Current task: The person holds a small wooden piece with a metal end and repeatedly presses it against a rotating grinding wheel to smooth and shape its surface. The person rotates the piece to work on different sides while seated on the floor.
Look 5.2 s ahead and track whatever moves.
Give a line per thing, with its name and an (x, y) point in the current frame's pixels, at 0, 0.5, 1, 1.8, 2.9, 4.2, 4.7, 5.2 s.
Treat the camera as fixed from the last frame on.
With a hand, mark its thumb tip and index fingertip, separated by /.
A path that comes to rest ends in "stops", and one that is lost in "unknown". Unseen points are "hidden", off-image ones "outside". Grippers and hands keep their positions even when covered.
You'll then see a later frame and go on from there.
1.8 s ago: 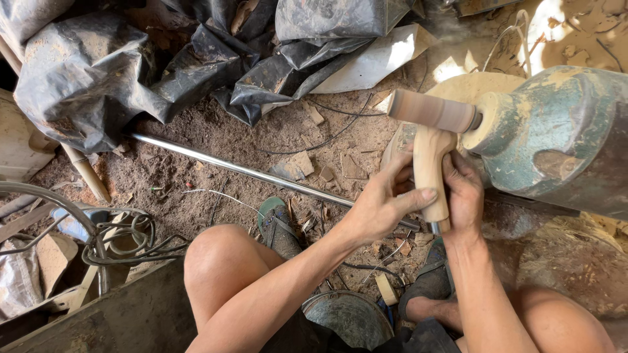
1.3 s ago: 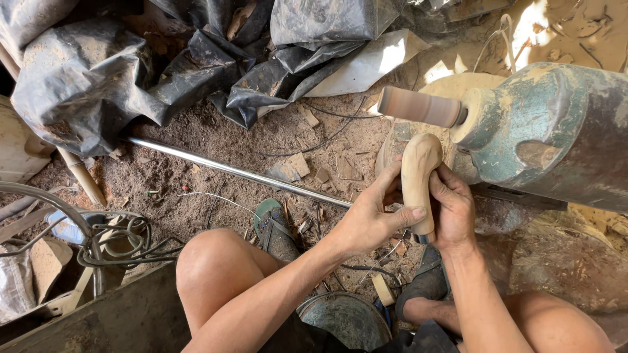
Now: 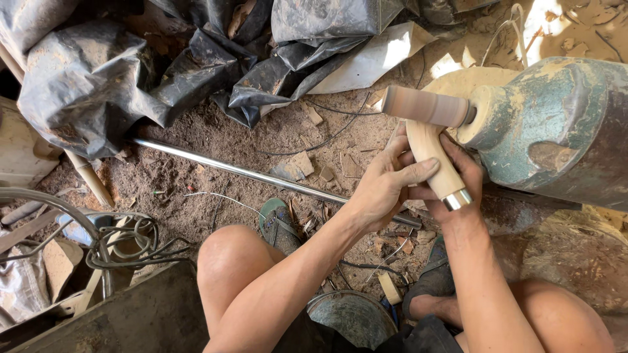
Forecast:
curved wooden handle with metal end: (432, 160) (429, 168) (431, 160) (413, 175) (411, 174) (417, 168) (425, 155) (425, 149)
left hand: (433, 163)/(429, 131) (429, 175)/(428, 138) (429, 157)/(432, 129) (412, 190)/(418, 147) (426, 185)/(418, 146) (412, 190)/(408, 167) (430, 167)/(420, 133) (427, 164)/(421, 135)
right hand: (449, 133)/(412, 127) (451, 150)/(424, 141) (451, 137)/(427, 128) (432, 176)/(425, 158) (436, 163)/(420, 149) (428, 168)/(429, 135) (452, 146)/(444, 124) (454, 140)/(443, 122)

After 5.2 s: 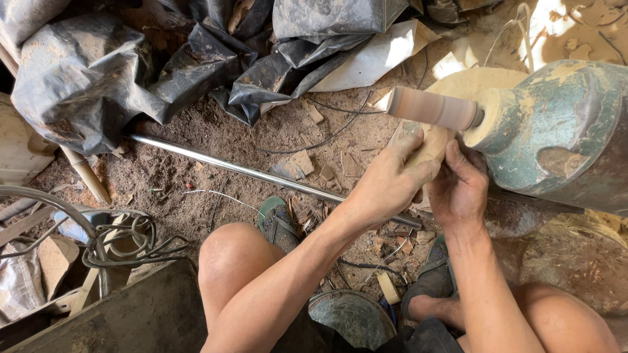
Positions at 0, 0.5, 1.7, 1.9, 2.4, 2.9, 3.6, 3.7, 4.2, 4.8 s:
curved wooden handle with metal end: (429, 153) (431, 157) (431, 155) (433, 155) (430, 176) (433, 153) (426, 174) (424, 172) (414, 160) (410, 146)
left hand: (431, 168)/(424, 139) (430, 179)/(424, 148) (436, 168)/(421, 134) (443, 163)/(423, 123) (435, 207)/(426, 182) (439, 163)/(423, 135) (431, 206)/(417, 179) (435, 201)/(422, 180) (372, 174)/(388, 155) (373, 159)/(389, 141)
right hand: (458, 144)/(447, 126) (455, 155)/(441, 138) (458, 145)/(441, 129) (462, 143)/(442, 127) (452, 173)/(434, 149) (461, 140)/(440, 124) (448, 176)/(433, 151) (442, 174)/(432, 149) (416, 175)/(422, 143) (421, 159)/(422, 134)

